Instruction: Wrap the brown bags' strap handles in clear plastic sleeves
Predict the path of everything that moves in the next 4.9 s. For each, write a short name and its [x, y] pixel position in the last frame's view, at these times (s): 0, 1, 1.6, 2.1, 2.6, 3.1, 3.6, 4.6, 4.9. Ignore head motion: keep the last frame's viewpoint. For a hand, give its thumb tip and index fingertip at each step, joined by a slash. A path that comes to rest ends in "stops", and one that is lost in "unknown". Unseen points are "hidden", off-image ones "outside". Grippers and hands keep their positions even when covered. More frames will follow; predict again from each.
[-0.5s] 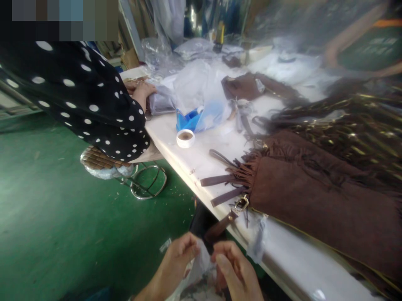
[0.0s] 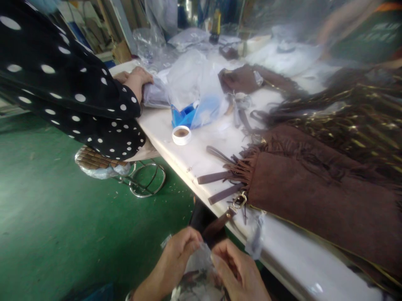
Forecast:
clear plastic sleeve: [200, 261] [199, 265] [197, 268] [187, 257] [182, 257] [183, 261] [188, 262] [198, 258] [203, 260]
left hand: [198, 239]/[200, 248] [198, 246]/[199, 256] [201, 252]/[199, 260] [192, 242]/[189, 250] [186, 242]/[182, 249] [190, 242]/[187, 250] [193, 243]/[188, 251] [198, 241]/[197, 252] [202, 247]/[201, 251]
right hand: [213, 255]/[214, 265] [216, 267]/[213, 275] [215, 263]/[216, 270] [214, 235]/[216, 228] [216, 232]/[213, 237] [218, 235]/[214, 239] [216, 235]/[214, 236] [222, 235]/[216, 235] [221, 235]/[217, 234]

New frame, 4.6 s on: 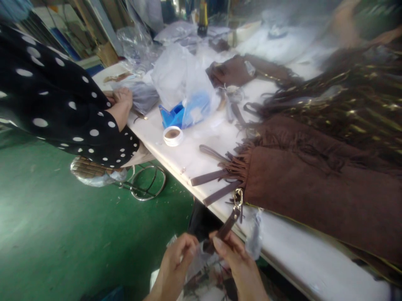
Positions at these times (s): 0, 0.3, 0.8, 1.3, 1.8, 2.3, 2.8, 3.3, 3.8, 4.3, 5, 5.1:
clear plastic sleeve: [196, 263] [201, 263] [210, 257] [189, 239] [200, 242] [224, 231] [232, 233] [235, 224] [235, 217] [234, 210] [231, 227] [227, 228]
brown fringed bag with strap: [312, 194] [314, 195] [321, 197] [327, 200] [321, 197] [333, 197] [335, 199] [334, 194] [333, 190] [331, 187] [339, 197] [340, 200]
left hand: [196, 245]/[195, 256] [199, 250]/[200, 254] [211, 254]/[215, 250] [188, 238]/[186, 247] [202, 238]/[205, 244] [224, 219]/[229, 236] [238, 209]/[237, 222] [242, 199]/[245, 212] [235, 204]/[234, 209] [239, 222]/[235, 211] [237, 213]/[231, 212] [239, 218]/[231, 217]
right hand: [218, 238]/[214, 237] [217, 237]/[215, 236] [220, 238]/[216, 238] [240, 248]/[231, 230] [247, 212]/[234, 204] [242, 214]/[239, 210] [248, 213]/[239, 210] [253, 205]/[239, 194] [253, 197]/[240, 190] [253, 194]/[245, 185] [260, 227]/[249, 219] [249, 234]/[241, 226]

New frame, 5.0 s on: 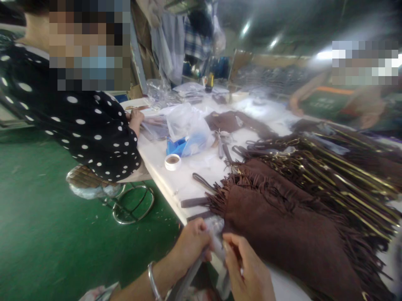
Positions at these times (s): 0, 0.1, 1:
clear plastic sleeve: [207, 247] [205, 247] [204, 259]
left hand: [215, 235]/[210, 235] [215, 239]/[209, 239] [209, 249]/[204, 248]
right hand: [229, 246]/[223, 240] [220, 252]/[216, 247] [212, 249]/[212, 266]

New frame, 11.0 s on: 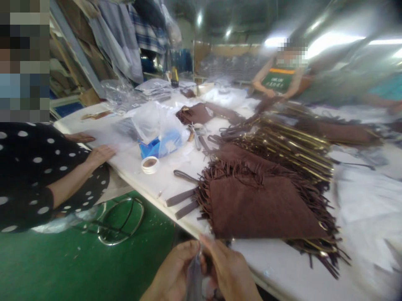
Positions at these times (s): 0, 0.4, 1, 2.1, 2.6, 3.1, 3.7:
clear plastic sleeve: [195, 272] [197, 273] [203, 257] [199, 280] [200, 283] [198, 286] [191, 290]
left hand: [200, 244]/[201, 250] [202, 244]/[202, 253] [203, 249]/[210, 255] [204, 255]/[210, 258] [205, 255]/[209, 264] [207, 248]/[211, 268] [208, 253]/[215, 259]
right hand: [217, 260]/[200, 238] [216, 261]/[202, 239] [222, 253]/[208, 246] [220, 258]/[207, 250] [221, 256]/[206, 250] [223, 258]/[208, 251] [218, 254]/[205, 254]

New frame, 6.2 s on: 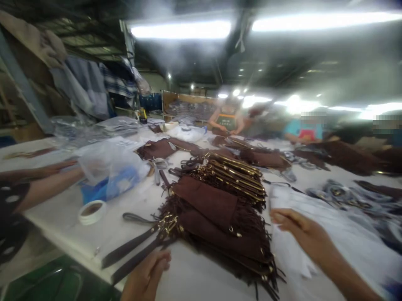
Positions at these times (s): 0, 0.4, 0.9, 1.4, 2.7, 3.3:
brown fringed bag with strap: [205, 200] [205, 199] [211, 219] [210, 226] [209, 232] [209, 233]
left hand: [166, 255]/[170, 249] [184, 245]/[195, 228] [170, 230]/[179, 228] [162, 273]/[166, 271] [135, 289]/[140, 284] [156, 253]/[161, 250]
right hand: [281, 216]/[276, 213] [210, 213]/[204, 208] [244, 242]/[236, 231] [243, 248]/[232, 238] [246, 251]/[234, 243] [245, 252]/[234, 242]

